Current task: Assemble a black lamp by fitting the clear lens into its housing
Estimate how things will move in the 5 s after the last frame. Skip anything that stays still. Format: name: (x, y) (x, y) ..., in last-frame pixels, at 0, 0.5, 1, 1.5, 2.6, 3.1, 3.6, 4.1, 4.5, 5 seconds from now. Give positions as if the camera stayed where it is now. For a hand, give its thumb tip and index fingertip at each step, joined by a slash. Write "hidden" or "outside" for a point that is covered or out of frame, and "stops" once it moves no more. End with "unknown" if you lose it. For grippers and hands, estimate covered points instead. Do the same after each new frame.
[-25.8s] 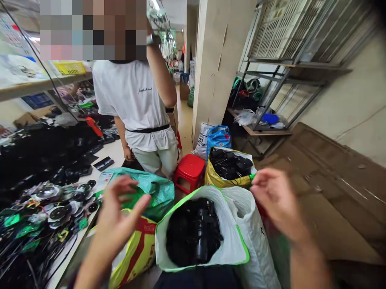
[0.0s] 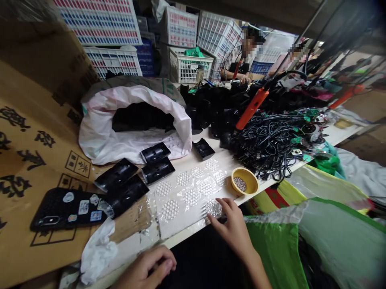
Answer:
black plastic lamp housing: (203, 149) (203, 149) (203, 149) (203, 149) (191, 156) (179, 165) (162, 179) (137, 199) (138, 202) (138, 208)
round clear honeycomb lens: (212, 210) (212, 210) (212, 210) (218, 192) (218, 175) (164, 209) (148, 207) (149, 207) (149, 208) (151, 211)
right hand: (210, 213)/(214, 201) (217, 196)/(223, 191) (215, 198)/(219, 193) (213, 198)/(217, 194) (214, 185)/(218, 176) (157, 234)/(162, 209) (140, 232)/(146, 207) (143, 238)/(143, 211) (147, 235)/(146, 209) (149, 239)/(148, 212)

